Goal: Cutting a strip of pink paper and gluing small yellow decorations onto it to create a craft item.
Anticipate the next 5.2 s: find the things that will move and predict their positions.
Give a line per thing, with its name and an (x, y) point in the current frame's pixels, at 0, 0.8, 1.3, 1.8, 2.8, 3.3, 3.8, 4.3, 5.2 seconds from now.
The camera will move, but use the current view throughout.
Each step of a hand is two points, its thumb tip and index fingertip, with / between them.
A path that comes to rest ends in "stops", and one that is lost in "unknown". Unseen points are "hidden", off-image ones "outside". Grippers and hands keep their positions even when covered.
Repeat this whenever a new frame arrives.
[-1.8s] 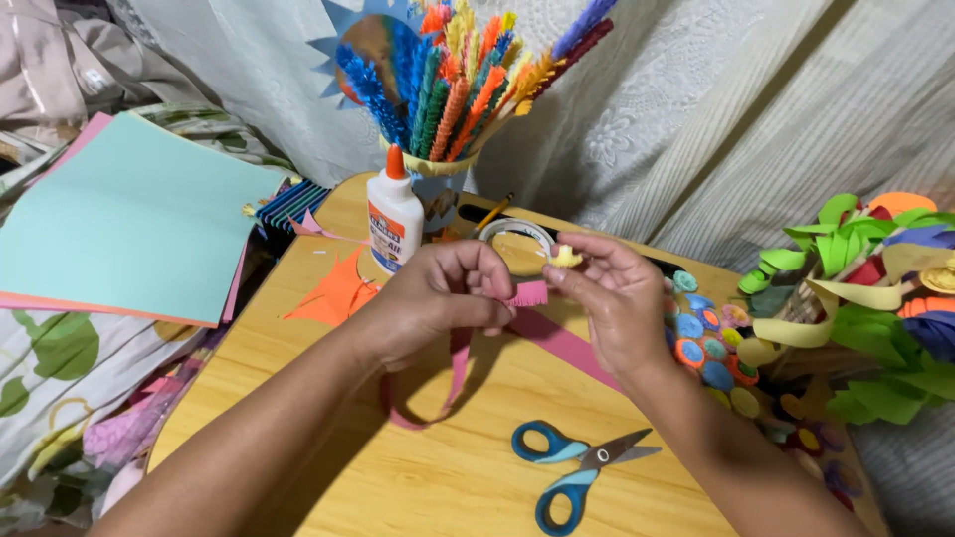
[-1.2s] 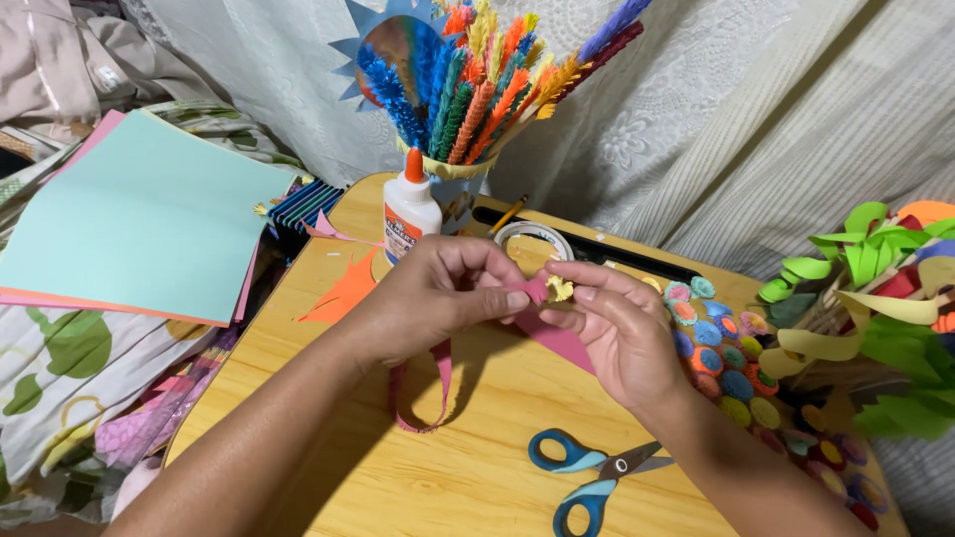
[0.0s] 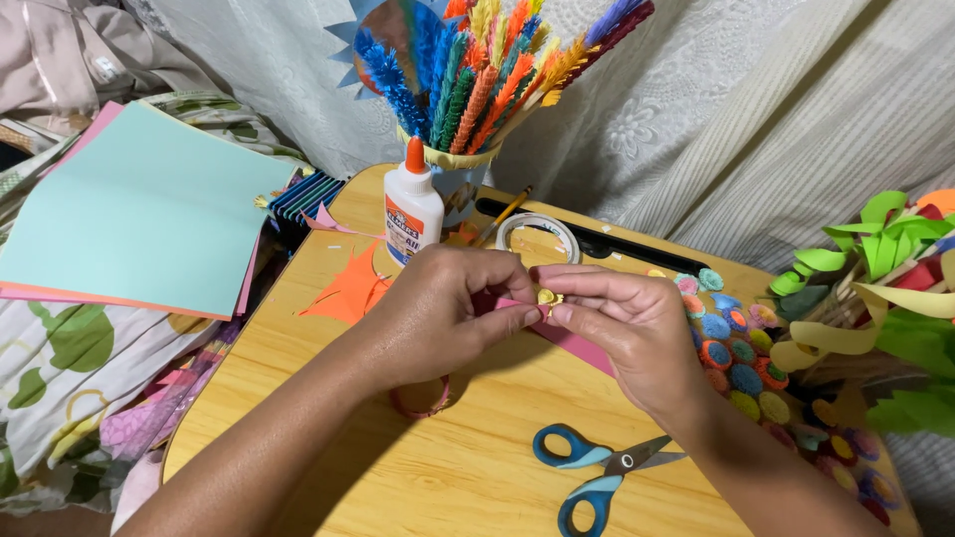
fringed pink paper strip: (436, 406) (429, 411) (511, 309) (512, 309) (514, 310) (518, 312) (517, 311) (517, 309) (523, 302)

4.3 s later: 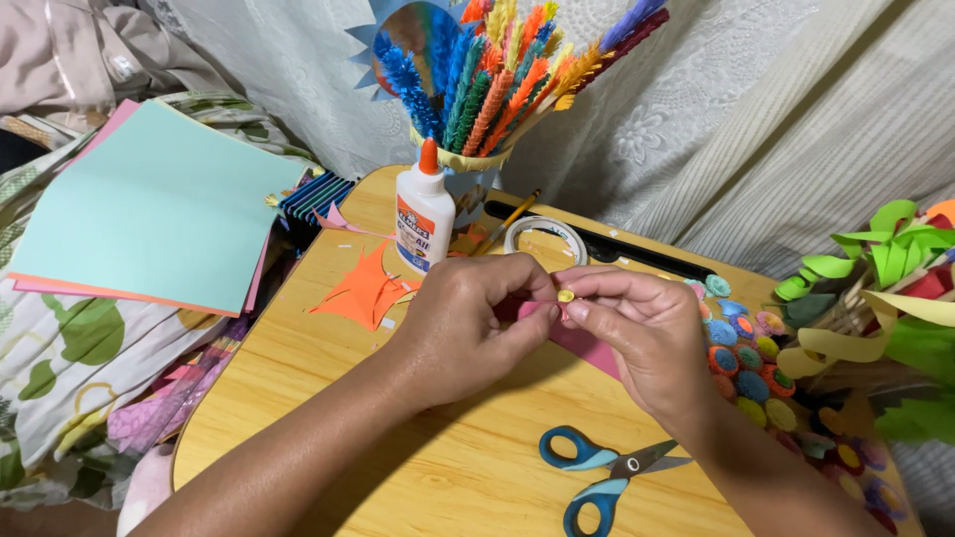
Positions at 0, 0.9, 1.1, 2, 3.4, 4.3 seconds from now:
fringed pink paper strip: (528, 310) (534, 304) (544, 309) (546, 314) (528, 305) (499, 393)
small rolled yellow paper decoration: (566, 297) (569, 304) (570, 310) (573, 314) (557, 289) (566, 276)
left hand: (553, 309)/(542, 316) (552, 311)/(541, 305) (564, 319)/(558, 303) (568, 323)/(569, 319) (567, 296)/(533, 286) (566, 329)/(547, 314)
right hand: (568, 309)/(568, 291) (575, 316)/(573, 293) (576, 323)/(576, 249) (579, 319)/(596, 215) (571, 302)/(572, 284) (582, 279)/(581, 265)

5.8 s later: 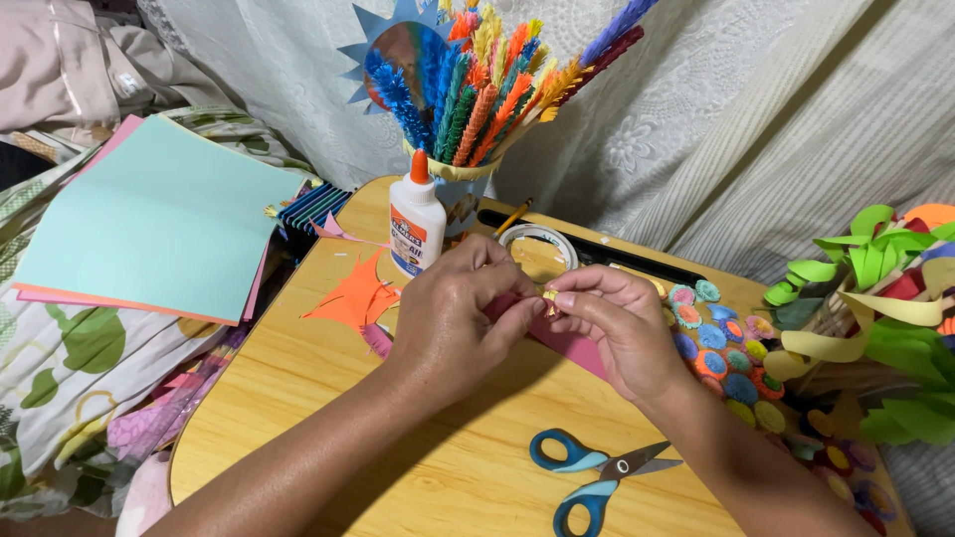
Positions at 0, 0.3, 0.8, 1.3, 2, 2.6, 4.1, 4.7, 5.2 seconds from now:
fringed pink paper strip: (378, 340) (378, 340) (380, 341) (380, 342) (386, 341) (377, 333) (520, 304) (377, 345) (378, 344)
small rolled yellow paper decoration: (551, 300) (552, 304) (554, 306) (557, 313) (562, 350) (532, 283) (544, 281) (549, 295) (554, 315)
left hand: (533, 300)/(526, 306) (536, 306)/(529, 311) (537, 309)/(527, 317) (545, 317)/(534, 306) (566, 344)/(575, 333) (537, 291)/(527, 282) (551, 318)/(526, 298) (536, 308)/(527, 307) (541, 320)/(532, 317)
right hand: (557, 295)/(552, 284) (561, 303)/(554, 291) (558, 326)/(550, 298) (558, 331)/(551, 309) (564, 356)/(554, 335) (556, 327)/(543, 263) (556, 283)/(554, 272) (556, 292)/(553, 282) (559, 315)/(552, 304)

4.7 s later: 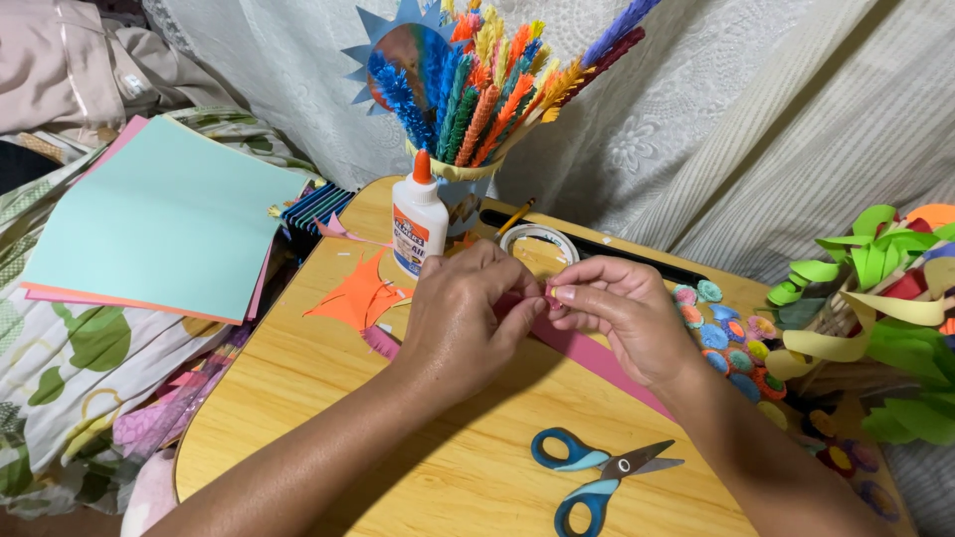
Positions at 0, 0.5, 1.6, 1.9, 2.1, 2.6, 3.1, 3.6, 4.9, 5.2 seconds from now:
fringed pink paper strip: (382, 343) (383, 342) (547, 290) (531, 276) (527, 278) (467, 433) (464, 434) (538, 299) (474, 431) (469, 435)
small rolled yellow paper decoration: (552, 294) (557, 313) (538, 283) (522, 263) (525, 266) (537, 285) (539, 290) (550, 278) (561, 312) (565, 322)
left hand: (539, 306)/(530, 305) (544, 318)/(535, 315) (539, 292)/(534, 280) (528, 270)/(515, 260) (533, 274)/(514, 267) (548, 296)/(522, 285) (547, 298)/(524, 291) (555, 322)/(534, 292) (549, 313)/(541, 313) (565, 327)/(563, 316)
right hand: (559, 290)/(556, 281) (562, 314)/(555, 303) (560, 325)/(550, 250) (547, 313)/(536, 259) (548, 310)/(534, 261) (554, 289)/(539, 275) (550, 288)/(543, 279) (561, 280)/(560, 269) (564, 311)/(555, 301) (568, 330)/(552, 272)

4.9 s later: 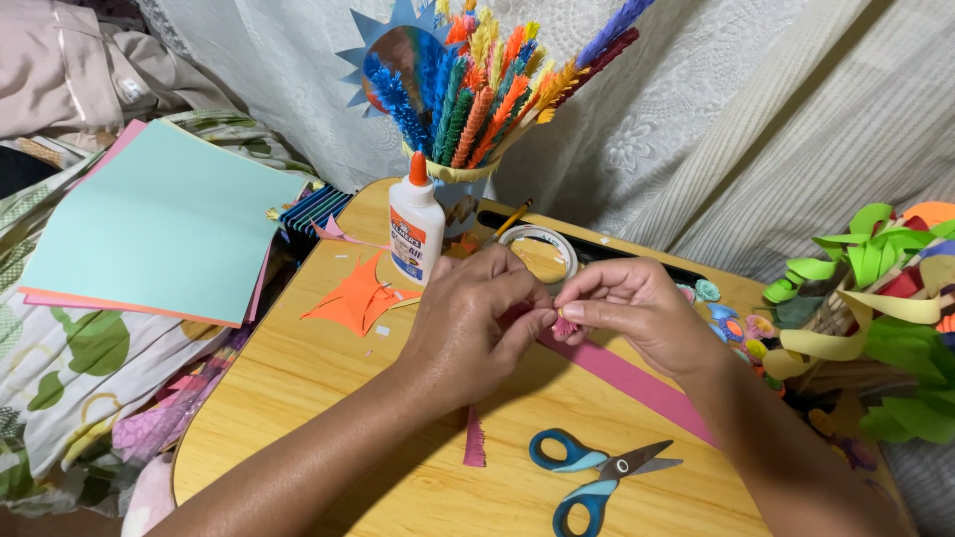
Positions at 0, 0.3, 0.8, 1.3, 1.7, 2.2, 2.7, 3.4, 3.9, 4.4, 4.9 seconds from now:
fringed pink paper strip: (475, 433) (470, 436) (464, 424) (468, 427) (468, 431) (545, 288) (556, 292) (567, 326) (576, 343) (495, 416) (492, 416)
small rolled yellow paper decoration: (561, 313) (565, 323) (534, 275) (540, 276) (549, 284) (556, 272) (557, 281) (564, 312) (571, 326) (534, 272) (537, 277)
left hand: (549, 314)/(541, 314) (565, 328)/(563, 317) (535, 280)/(528, 273) (543, 284)/(528, 279) (556, 296)/(538, 288) (548, 297)/(535, 295) (543, 299)/(536, 301) (553, 314)/(545, 316) (571, 330)/(580, 317) (536, 283)/(526, 274) (541, 287)/(520, 281)
right hand: (564, 312)/(555, 302) (568, 331)/(552, 273) (577, 277)/(559, 238) (561, 280)/(544, 261) (555, 284)/(552, 271) (563, 273)/(561, 262) (563, 280)/(560, 271) (569, 312)/(562, 301) (574, 331)/(547, 257) (574, 275)/(549, 255) (555, 280)/(538, 263)

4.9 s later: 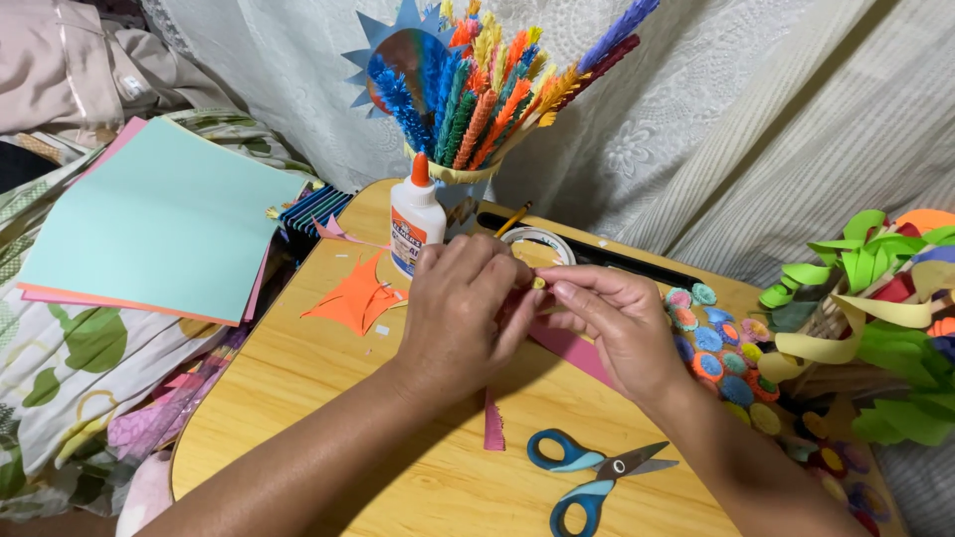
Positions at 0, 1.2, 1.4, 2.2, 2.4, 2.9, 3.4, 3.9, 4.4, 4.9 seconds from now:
fringed pink paper strip: (492, 421) (563, 318) (567, 331) (565, 322) (545, 289) (491, 399) (497, 412) (526, 296) (551, 302) (557, 326)
small rolled yellow paper decoration: (539, 282) (556, 302) (561, 316) (559, 308) (533, 278) (528, 269) hidden hidden hidden hidden
left hand: (542, 292)/(522, 286) (545, 312)/(535, 312) (551, 323)/(541, 323) (552, 316)/(549, 308) (532, 288)/(523, 276) (526, 278)/(513, 272) (543, 301)/(529, 292) (543, 320)/(524, 304) (537, 303)/(529, 298) (546, 315)/(535, 316)
right hand: (556, 285)/(539, 267) (562, 303)/(558, 292) (565, 316)/(559, 306) (566, 295)/(548, 242) (567, 283)/(549, 253) (538, 300)/(524, 258) (540, 289)/(535, 276) (551, 275)/(551, 263) (546, 286)/(545, 272) (558, 316)/(554, 300)

